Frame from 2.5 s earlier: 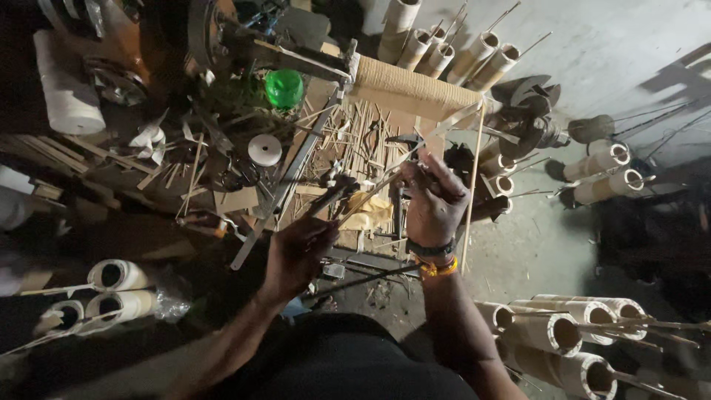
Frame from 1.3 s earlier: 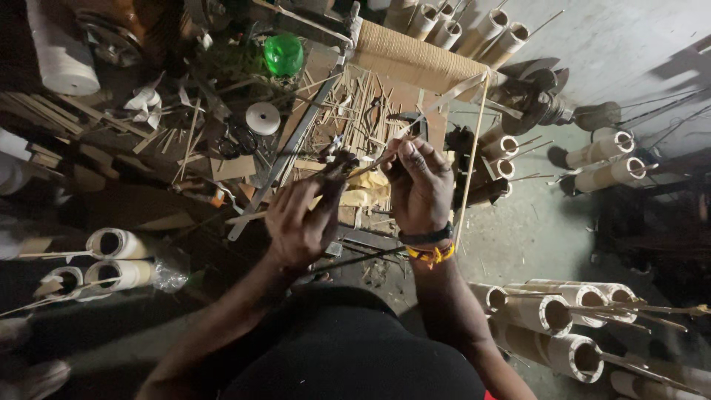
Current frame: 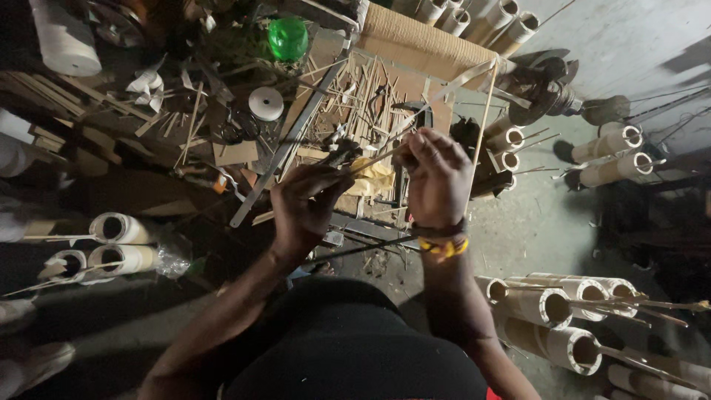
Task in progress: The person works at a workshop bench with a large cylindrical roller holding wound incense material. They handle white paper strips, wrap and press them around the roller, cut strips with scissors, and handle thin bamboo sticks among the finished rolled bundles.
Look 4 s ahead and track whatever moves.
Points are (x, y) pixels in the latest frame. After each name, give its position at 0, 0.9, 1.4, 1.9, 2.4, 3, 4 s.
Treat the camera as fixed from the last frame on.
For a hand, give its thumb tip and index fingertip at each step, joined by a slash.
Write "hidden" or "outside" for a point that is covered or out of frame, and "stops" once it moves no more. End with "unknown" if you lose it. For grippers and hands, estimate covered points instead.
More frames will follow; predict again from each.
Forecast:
thin brown stick: (358, 167) (392, 128) (406, 74) (411, 67) (359, 70) (382, 107) (408, 64)
left hand: (349, 183)/(346, 173) (386, 145)/(389, 140) (378, 97)/(376, 91) (387, 105)/(390, 102) (265, 57)/(261, 56) (271, 85)/(268, 82) (382, 90)/(385, 78)
right hand: (421, 141)/(422, 131) (401, 116)/(408, 114) (439, 61)/(437, 54) (406, 63)/(412, 60) (354, 77)/(358, 77) (383, 115)/(385, 115) (430, 45)/(428, 39)

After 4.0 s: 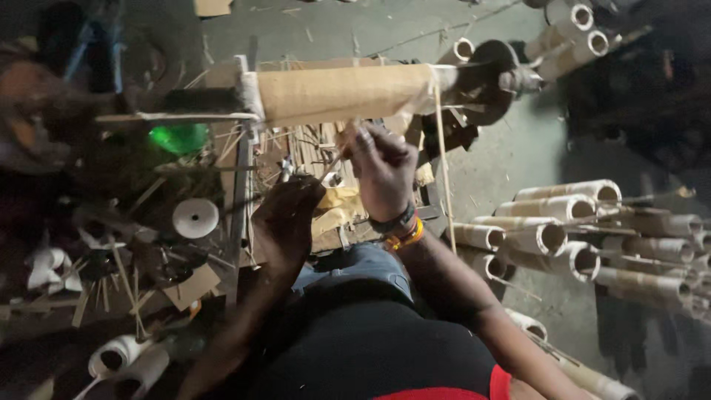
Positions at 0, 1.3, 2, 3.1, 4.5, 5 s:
thin brown stick: (337, 162) (542, 115) (425, 179) (427, 190) (420, 169) (431, 195)
white paper strip: (409, 111) (409, 111) (359, 134) (376, 144) (471, 190) (446, 186)
left hand: (319, 196)/(316, 186) (428, 134)/(409, 127) (361, 155)/(363, 160) (398, 174)/(391, 185) (541, 248)/(543, 242) (440, 151)/(436, 150)
right hand: (353, 136)/(348, 124) (568, 74)/(554, 66) (425, 125)/(419, 121) (423, 124)/(419, 121) (415, 121)/(415, 110) (421, 116)/(418, 113)

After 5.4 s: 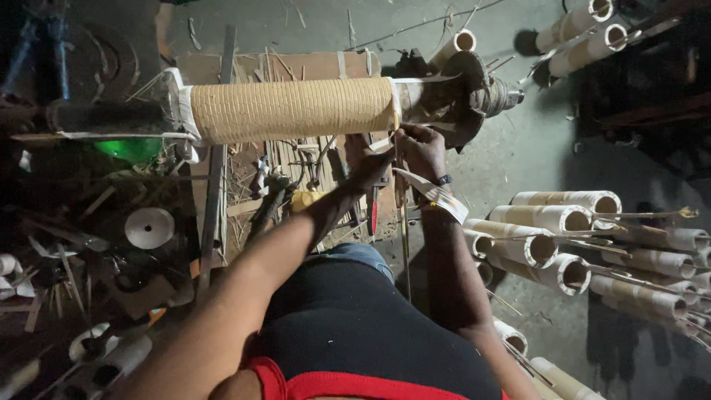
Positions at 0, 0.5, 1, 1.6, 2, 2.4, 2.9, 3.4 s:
white paper strip: (422, 187) (423, 188) (422, 189) (421, 188) (420, 186) (420, 185) (358, 174) (412, 200)
left hand: (407, 143)/(371, 110) (386, 140)/(397, 140) (383, 154)/(375, 158) (378, 151)/(374, 155) (381, 163)/(360, 161) (377, 156)/(375, 151) (343, 187)/(339, 195) (382, 161)/(370, 138)

